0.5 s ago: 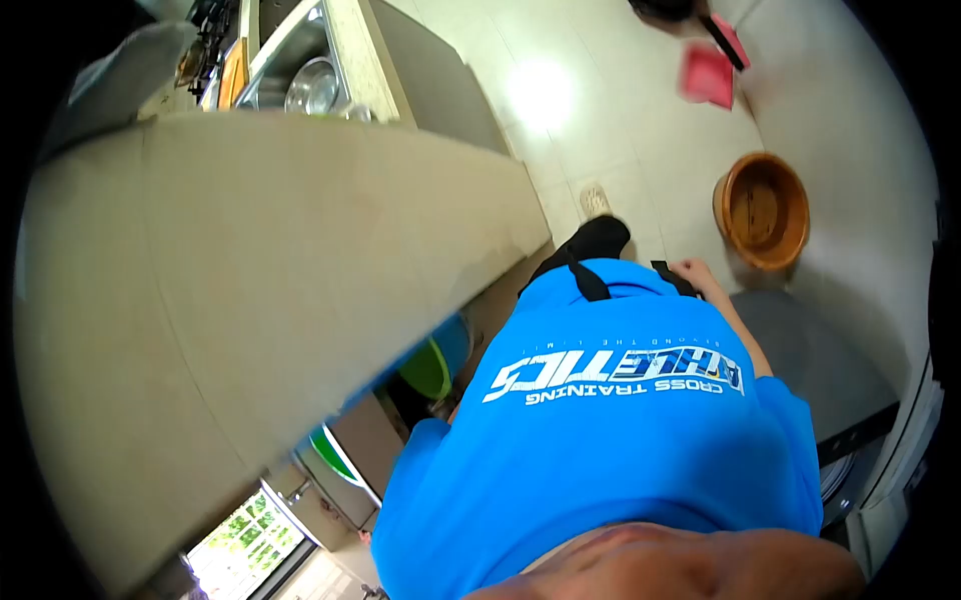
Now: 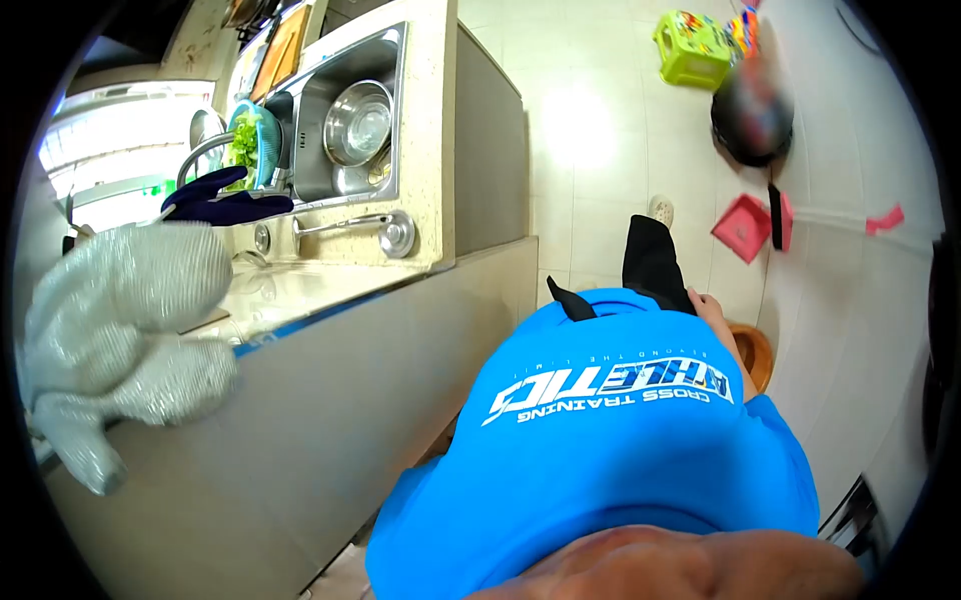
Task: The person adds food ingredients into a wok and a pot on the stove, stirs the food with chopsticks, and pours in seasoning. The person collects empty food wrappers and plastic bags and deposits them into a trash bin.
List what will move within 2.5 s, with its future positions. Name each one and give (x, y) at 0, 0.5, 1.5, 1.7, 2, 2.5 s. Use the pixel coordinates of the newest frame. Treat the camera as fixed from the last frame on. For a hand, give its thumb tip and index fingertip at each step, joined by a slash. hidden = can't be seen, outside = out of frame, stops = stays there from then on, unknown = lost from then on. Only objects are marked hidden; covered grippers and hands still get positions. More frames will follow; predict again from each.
pair of wooden chopsticks: hidden (289, 22) (271, 58) (277, 46) outside outside
left hand: (524, 303)/(520, 294) (551, 168)/(545, 168) (287, 47)/(285, 50) (285, 40)/(282, 44) outside outside
right hand: (687, 289)/(693, 301) (747, 107)/(749, 119) outside outside outside outside

